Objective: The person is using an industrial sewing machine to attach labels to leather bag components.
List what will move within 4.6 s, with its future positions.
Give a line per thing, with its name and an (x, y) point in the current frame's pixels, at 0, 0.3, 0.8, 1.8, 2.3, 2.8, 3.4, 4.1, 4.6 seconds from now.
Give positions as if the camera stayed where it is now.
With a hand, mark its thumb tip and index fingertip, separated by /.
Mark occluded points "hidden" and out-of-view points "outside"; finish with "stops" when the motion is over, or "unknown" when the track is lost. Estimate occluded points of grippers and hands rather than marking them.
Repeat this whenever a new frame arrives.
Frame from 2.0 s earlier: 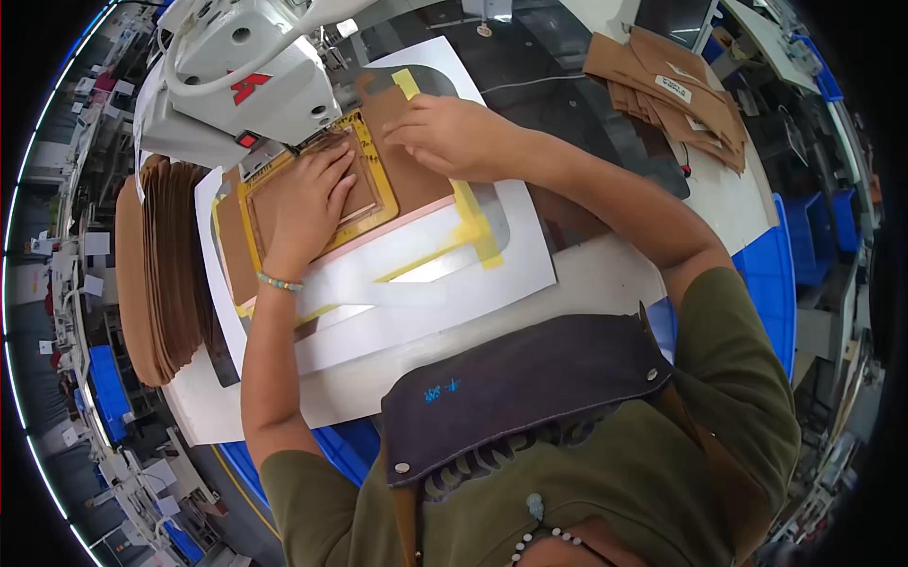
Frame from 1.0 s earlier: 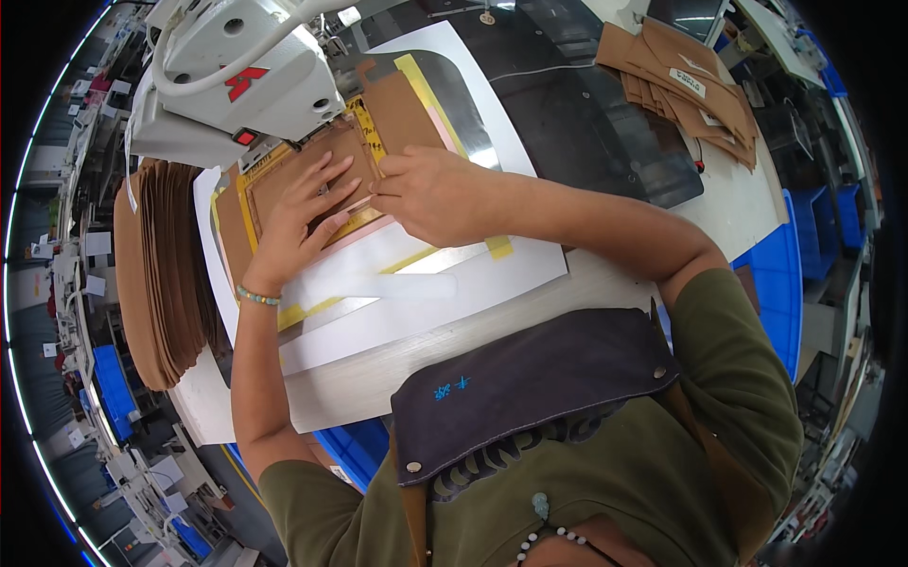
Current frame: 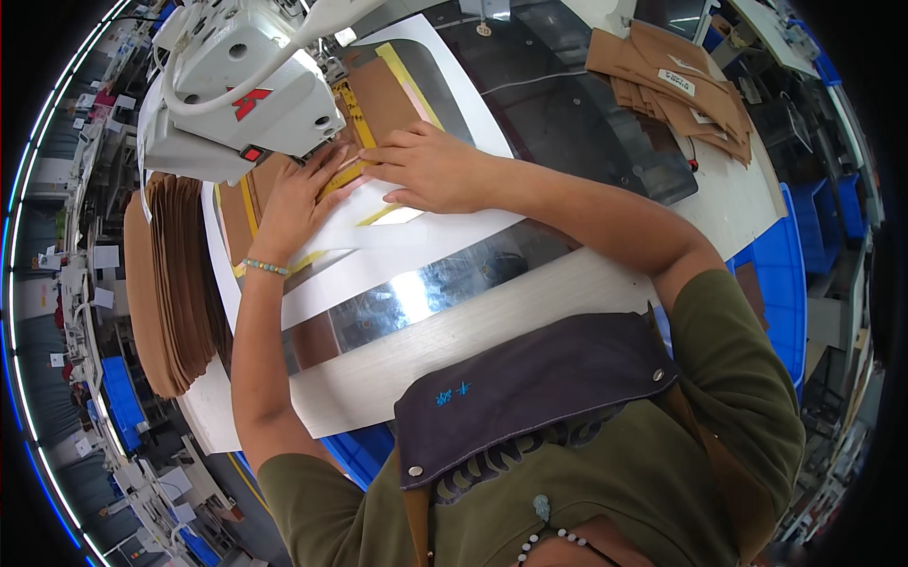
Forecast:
brown leather panel: (321, 147) (324, 140) (322, 150) (394, 112) (302, 166) (290, 439) (340, 475) stops
translucent white strip: (369, 235) (369, 235) (359, 232) (451, 168) (437, 177) (427, 154) (409, 86) (358, 120) (410, 100)
left hand: (345, 191)/(345, 152) (341, 177)/(338, 147) (230, 194)/(221, 186) (292, 147)/(283, 153) (225, 205)/(225, 197) (296, 511)/(290, 500) (281, 499)/(274, 509) (369, 199)/(347, 161) (363, 190)/(344, 157)
right hand: (387, 202)/(366, 172) (393, 195)/(376, 168) (406, 255)/(377, 250) (465, 179)/(458, 160) (466, 167)/(453, 162) (452, 137)/(448, 134) (433, 69)/(435, 65) (382, 127)/(376, 122) (437, 74)/(435, 71)

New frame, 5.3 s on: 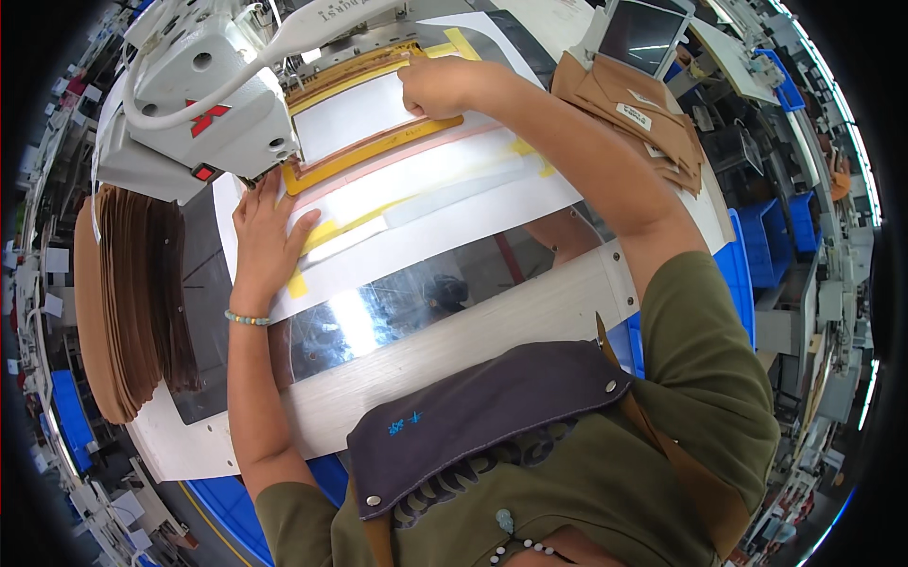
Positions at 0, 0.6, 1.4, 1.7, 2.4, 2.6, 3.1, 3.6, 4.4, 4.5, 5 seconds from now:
brown leather panel: hidden hidden (88, 264) (110, 230) (202, 248) (203, 255) (337, 128) (361, 118) (370, 118) stops
left hand: (312, 214)/(294, 180) (244, 201)/(227, 180) (92, 258)/(94, 258) (112, 228)/(109, 225) (199, 348)/(194, 336) (186, 372)/(183, 354) (232, 252)/(241, 223) (258, 209)/(244, 185) (272, 239)/(264, 203) (258, 221)/(256, 192) (238, 195)/(236, 179)
right hand: (431, 105)/(429, 111) (406, 110)/(391, 114) (434, 102)/(422, 102) (429, 106)/(416, 103) (295, 227)/(294, 223) (291, 226)/(287, 226) (452, 145)/(445, 142) (500, 129)/(489, 119) (513, 132)/(498, 112) (507, 137)/(496, 106) (495, 149)/(492, 113)

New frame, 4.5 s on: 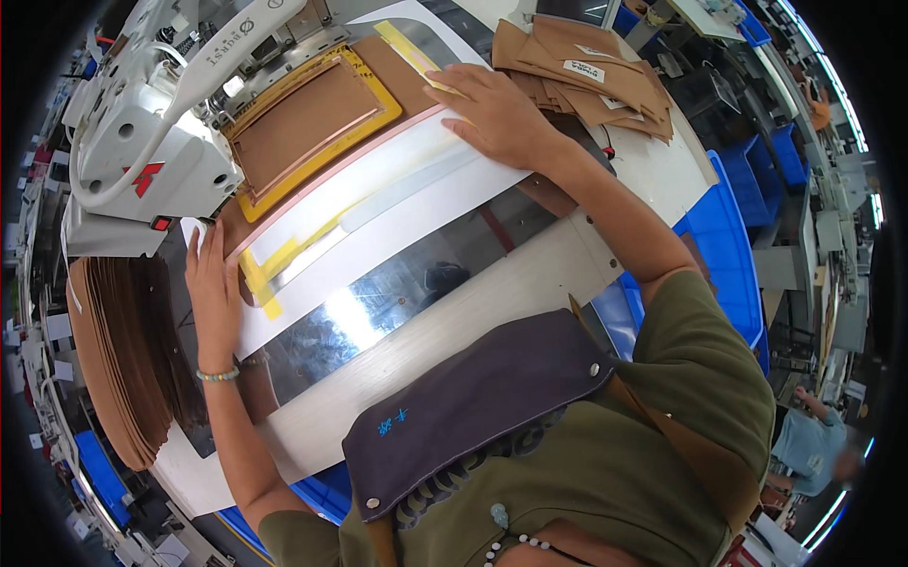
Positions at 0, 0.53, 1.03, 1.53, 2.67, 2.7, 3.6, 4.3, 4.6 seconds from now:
white BIMBA Y LOLA label: hidden hidden hidden hidden hidden hidden (419, 16) (292, 151) (286, 152)
left hand: (229, 256)/(222, 228) (208, 233)/(204, 218) (248, 275)/(230, 240) (242, 273)/(220, 240) (236, 281)/(225, 250) (236, 281)/(225, 251) (218, 254)/(206, 232) (245, 193)/(253, 162) (201, 226)/(202, 210)
right hand: (453, 120)/(434, 91) (444, 135)/(434, 99) (441, 135)/(434, 97) (441, 132)/(430, 93) (446, 122)/(438, 94) (449, 118)/(440, 92) (410, 11)/(404, 9) (293, 141)/(287, 141) (281, 180)/(250, 200)

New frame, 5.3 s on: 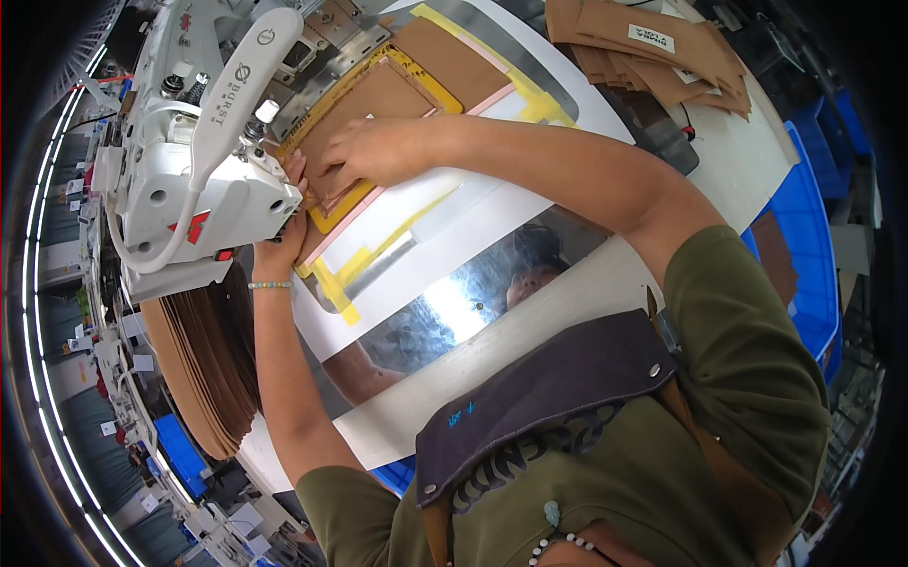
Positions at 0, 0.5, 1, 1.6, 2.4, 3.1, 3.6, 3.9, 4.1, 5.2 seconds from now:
brown leather panel: (375, 120) (375, 120) (375, 120) (399, 157) (406, 185) (394, 186) (374, 196) (360, 205) (347, 220) (308, 276)
white BIMBA Y LOLA label: (369, 125) (367, 121) (370, 121) (379, 152) (394, 200) stops
left hand: (300, 185)/(303, 158) (289, 204)/(296, 173) (286, 201)/(292, 178) (274, 222)/(275, 209) (315, 259)/(312, 235) (373, 238)/(366, 202) (383, 238)/(376, 201) (387, 239)/(378, 202) (383, 240)/(372, 205) (343, 249)/(338, 218)
right hand: (365, 180)/(334, 201) (360, 172)/(331, 194) (360, 180)/(334, 199) (358, 179)/(331, 190) (446, 134)/(421, 129) (453, 138)/(431, 122) (439, 151)/(417, 134) (423, 165)/(401, 147) (405, 178)/(394, 163) (374, 222)/(351, 199)

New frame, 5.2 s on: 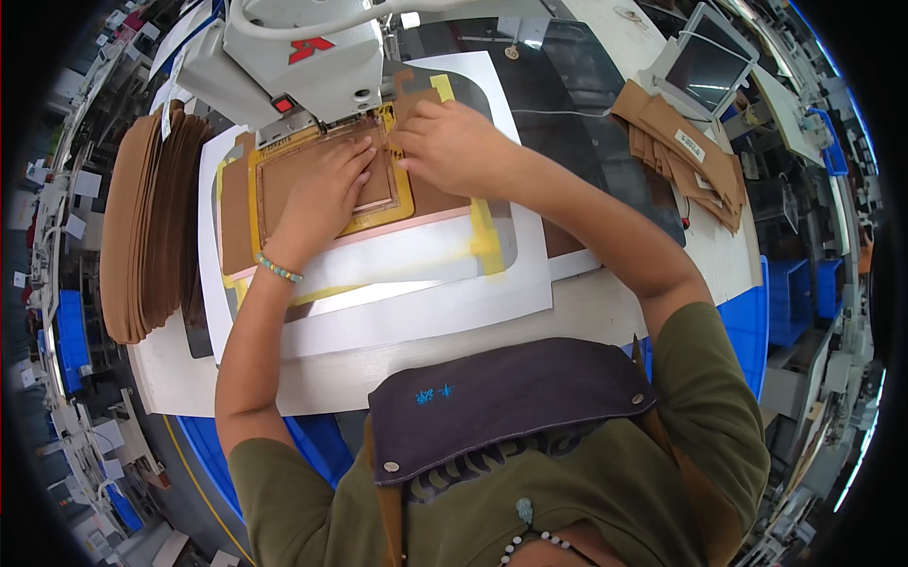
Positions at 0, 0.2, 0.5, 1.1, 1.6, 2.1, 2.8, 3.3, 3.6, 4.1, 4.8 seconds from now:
brown leather panel: (333, 177) (329, 178) (330, 179) (328, 172) (328, 158) (325, 127) (324, 128) (321, 126) (355, 113) (446, 91) (232, 352)
white BIMBA Y LOLA label: (436, 158) (436, 158) (436, 158) (436, 158) (436, 158) (436, 158) (436, 158) (436, 158) (436, 158) (436, 158) (231, 370)
translucent white strip: (554, 261) (554, 261) (554, 261) (554, 261) (554, 261) (554, 261) (506, 264) (476, 200) (434, 201) (466, 158) (484, 133)
left hand: (362, 179)/(372, 151) (354, 173)/(366, 147) (350, 217)/(364, 181) (353, 228)/(372, 186) (353, 197)/(370, 164) (354, 165)/(362, 138) (232, 155)/(230, 141) (236, 149)/(217, 141) (270, 125)/(248, 126) (318, 100)/(303, 89) (184, 428)/(185, 419)
right hand: (407, 168)/(396, 139) (412, 196)/(392, 174) (408, 217)/(386, 200) (404, 217)/(387, 193) (418, 165)/(408, 142) (420, 162)/(412, 140) (486, 284)/(464, 251) (480, 215)/(466, 211) (439, 218)/(418, 199) (454, 165)/(446, 158) (476, 148)/(466, 140)

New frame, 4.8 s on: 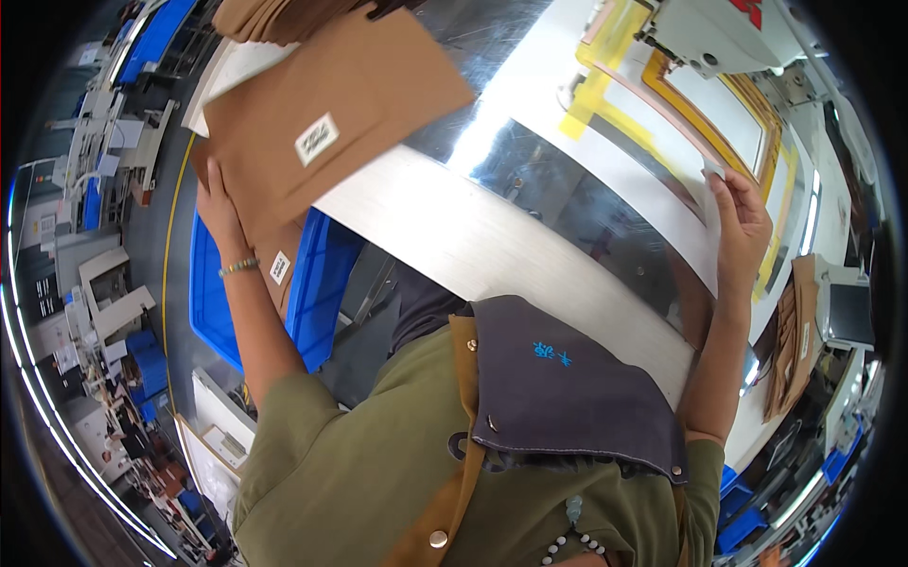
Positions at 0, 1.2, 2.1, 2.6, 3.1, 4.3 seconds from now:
translucent white strip: (714, 173) (773, 147) (663, 82) (699, 125) (692, 116) (693, 102)
left hand: (212, 161)/(218, 154) (252, 219)/(247, 206) (613, 123)/(632, 81) (622, 124)/(635, 77) (623, 120)/(638, 76) (634, 118)/(625, 75)
right hand: (716, 183)/(713, 168) (794, 190)/(791, 180) (677, 102)/(679, 92) (739, 154)/(739, 144) (744, 169)/(742, 157) (716, 123)/(708, 92)

